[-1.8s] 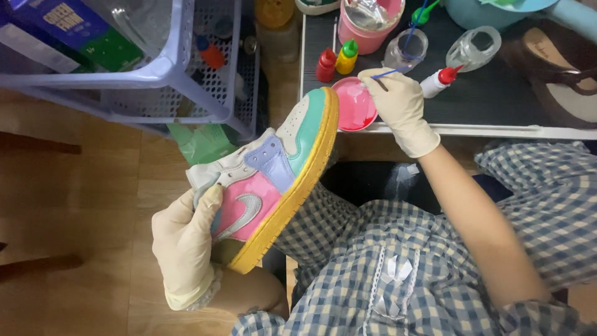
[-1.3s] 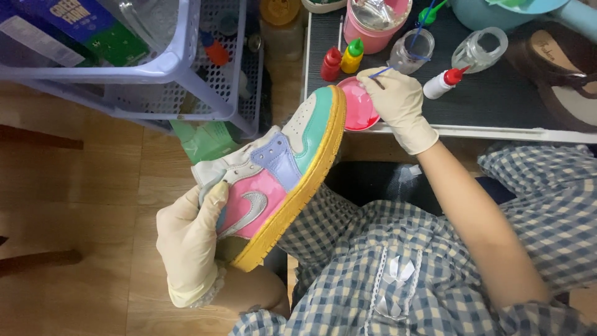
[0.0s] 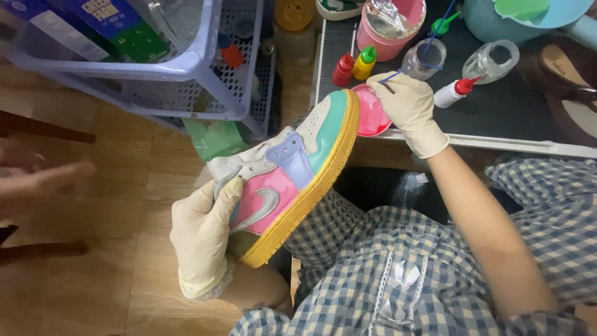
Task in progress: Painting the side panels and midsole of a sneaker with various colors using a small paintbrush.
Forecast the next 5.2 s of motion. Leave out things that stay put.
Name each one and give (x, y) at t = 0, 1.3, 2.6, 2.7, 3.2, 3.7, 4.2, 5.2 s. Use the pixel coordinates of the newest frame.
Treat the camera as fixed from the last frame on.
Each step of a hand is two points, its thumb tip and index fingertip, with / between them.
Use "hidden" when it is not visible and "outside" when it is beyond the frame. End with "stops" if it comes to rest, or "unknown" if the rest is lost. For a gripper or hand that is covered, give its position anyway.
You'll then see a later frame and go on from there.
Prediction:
small blue paintbrush: (394, 76) (398, 77) (472, 160) (506, 157) (519, 81) (508, 90) (513, 93) (413, 15)
clear plastic jar: (491, 63) (491, 63) (491, 63) (491, 63) (491, 63) (502, 70) (502, 79) (265, 49)
left hand: (238, 181)/(237, 173) (240, 179)/(241, 174) (238, 176)/(238, 172) (238, 176)/(238, 172) (234, 177)/(239, 172) (236, 179)/(232, 207) (233, 175)/(245, 182) (230, 176)/(245, 175)
right hand: (376, 81)/(373, 79) (381, 84)/(378, 80) (466, 138)/(443, 118) (505, 135)/(489, 111) (467, 79)/(548, 50) (527, 63)/(543, 51) (469, 89)/(545, 63) unknown

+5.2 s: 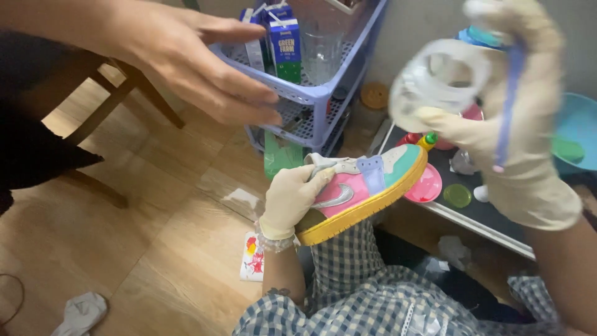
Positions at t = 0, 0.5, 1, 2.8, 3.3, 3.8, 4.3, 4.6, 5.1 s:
multicolored sneaker with yellow sole: (362, 191) (357, 194) (367, 196) hidden (388, 200) (378, 197) stops
small blue paintbrush: (511, 89) (341, 45) (502, 110) (455, 242) (469, 260) (455, 257) (453, 257) (454, 256) (436, 263)
clear plastic jar: (438, 86) (291, 54) hidden hidden hidden hidden hidden hidden hidden
left hand: (329, 167)/(328, 177) (330, 167)/(326, 178) (338, 179)/(330, 194) unknown
right hand: (414, 112)/(489, 13) (281, 79)/outside (460, 82)/(467, 67) (429, 213)/(421, 203) (426, 235)/(414, 229) (408, 225)/(406, 219) (409, 226)/(405, 221) (410, 226)/(405, 220) (403, 235)/(399, 227)

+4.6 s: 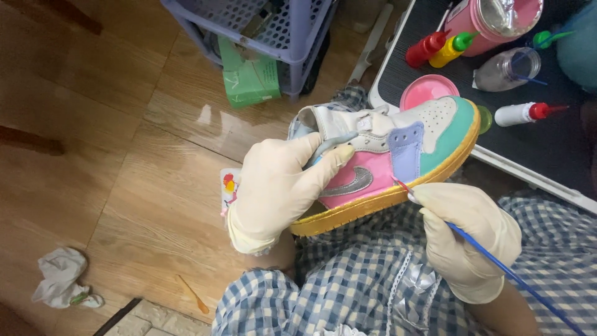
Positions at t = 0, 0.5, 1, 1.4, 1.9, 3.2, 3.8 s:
multicolored sneaker with yellow sole: (381, 166) (380, 166) (380, 164) (379, 165) (378, 165) (381, 190) (366, 172)
small blue paintbrush: (493, 259) (462, 260) (459, 262) (470, 258) (474, 259) (274, 120) (269, 115)
clear plastic jar: hidden hidden hidden hidden hidden (216, 124) (195, 136)
left hand: (345, 152)/(313, 168) (345, 153)/(307, 171) (345, 152)/(315, 165) (344, 152)/(314, 166) (344, 151)/(311, 168) (301, 158)/(318, 160) (258, 128)/(275, 100)
right hand: (428, 207)/(420, 195) (416, 215)/(411, 203) (409, 216)/(410, 204) (418, 214)/(415, 201) (415, 210)/(413, 199) (223, 169)/(207, 47) (194, 224)/(173, 43)

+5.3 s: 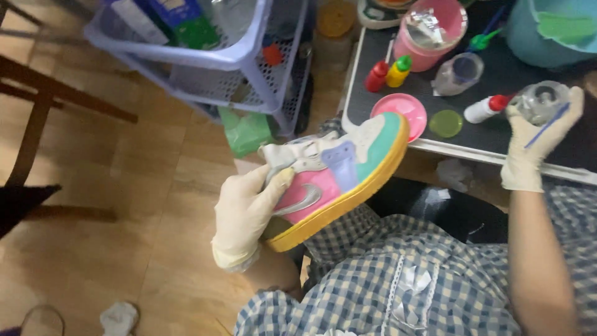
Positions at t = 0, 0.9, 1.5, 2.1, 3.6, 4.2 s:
small blue paintbrush: (550, 123) (500, 237) (404, 250) (418, 200) (405, 184) (409, 187)
clear plastic jar: (541, 104) (520, 111) stops
left hand: (287, 171)/(265, 199) (293, 175)/(280, 197) (294, 175)/(276, 196) (293, 175)/(277, 193) (294, 176)/(277, 194) (293, 177)/(281, 190)
right hand: (552, 100)/(561, 94) (471, 224)/(430, 213) (367, 219)/(367, 214) (380, 187)/(373, 191) (358, 179)/(355, 185) (365, 177)/(360, 185)

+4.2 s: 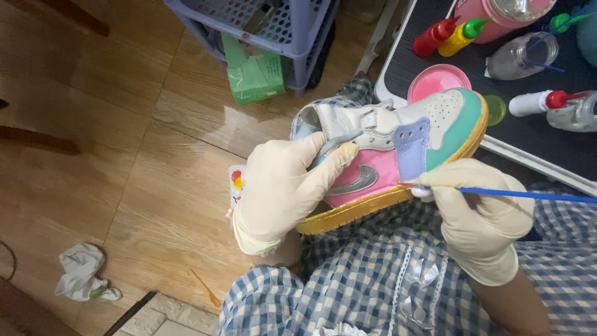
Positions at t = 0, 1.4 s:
small blue paintbrush: (504, 193) (504, 230)
right hand: (440, 169)/(429, 177) (437, 187)/(424, 189)

